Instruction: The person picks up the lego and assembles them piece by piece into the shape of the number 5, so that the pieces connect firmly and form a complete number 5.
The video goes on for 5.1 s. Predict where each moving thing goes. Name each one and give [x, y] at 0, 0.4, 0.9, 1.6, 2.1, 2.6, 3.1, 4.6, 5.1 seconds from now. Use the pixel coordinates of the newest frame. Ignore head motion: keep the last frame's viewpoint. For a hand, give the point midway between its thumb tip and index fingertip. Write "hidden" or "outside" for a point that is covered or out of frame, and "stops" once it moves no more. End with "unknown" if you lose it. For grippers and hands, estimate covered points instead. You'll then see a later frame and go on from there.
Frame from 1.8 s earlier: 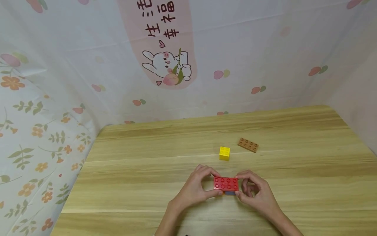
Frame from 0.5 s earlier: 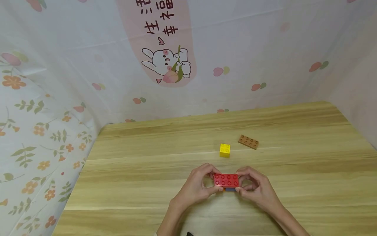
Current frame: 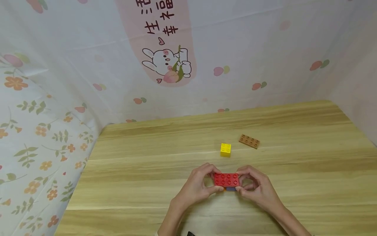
yellow square lego brick: [226, 150] [226, 150] [226, 150] [226, 150] [226, 150] [226, 150] [226, 150] [222, 149] [211, 152]
left hand: [226, 184] [225, 185] [225, 185] [226, 184] [226, 184] [223, 180] [215, 166] [226, 151] [214, 155]

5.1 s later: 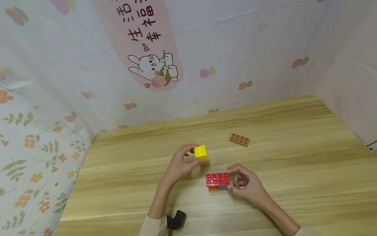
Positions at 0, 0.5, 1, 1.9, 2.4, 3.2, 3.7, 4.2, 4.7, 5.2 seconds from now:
yellow square lego brick: [201, 153] [207, 169] [206, 174] [207, 175] [208, 174] [210, 178] stops
left hand: [205, 155] [209, 170] [211, 177] [212, 178] [206, 167] [209, 172] [211, 174] stops
right hand: [229, 180] [230, 181] [230, 181] [215, 177] [214, 176] [216, 179] stops

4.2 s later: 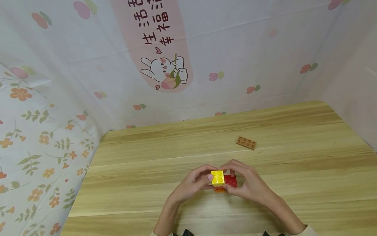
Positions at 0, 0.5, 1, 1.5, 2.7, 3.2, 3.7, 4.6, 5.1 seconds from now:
brown flat lego plate: [246, 143] [246, 143] [246, 143] [246, 143] [246, 143] [245, 144] [244, 144] [230, 166] [226, 175]
left hand: [219, 175] [219, 175] [219, 175] [219, 176] [219, 178] [219, 176] [219, 173] [217, 167] [217, 165]
right hand: [224, 180] [224, 180] [225, 180] [224, 181] [254, 145] [252, 145] [251, 146] [239, 168] [236, 177]

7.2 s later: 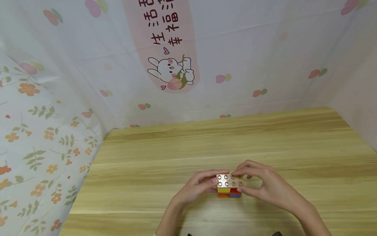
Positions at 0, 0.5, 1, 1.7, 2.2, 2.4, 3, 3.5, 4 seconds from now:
left hand: [226, 177] [226, 177] [226, 177] [226, 178] [226, 178] [227, 178] [220, 171] [207, 177] [219, 195]
right hand: [238, 185] [238, 184] [238, 184] [237, 185] [236, 184] [237, 184] [236, 182] [251, 187] [245, 197]

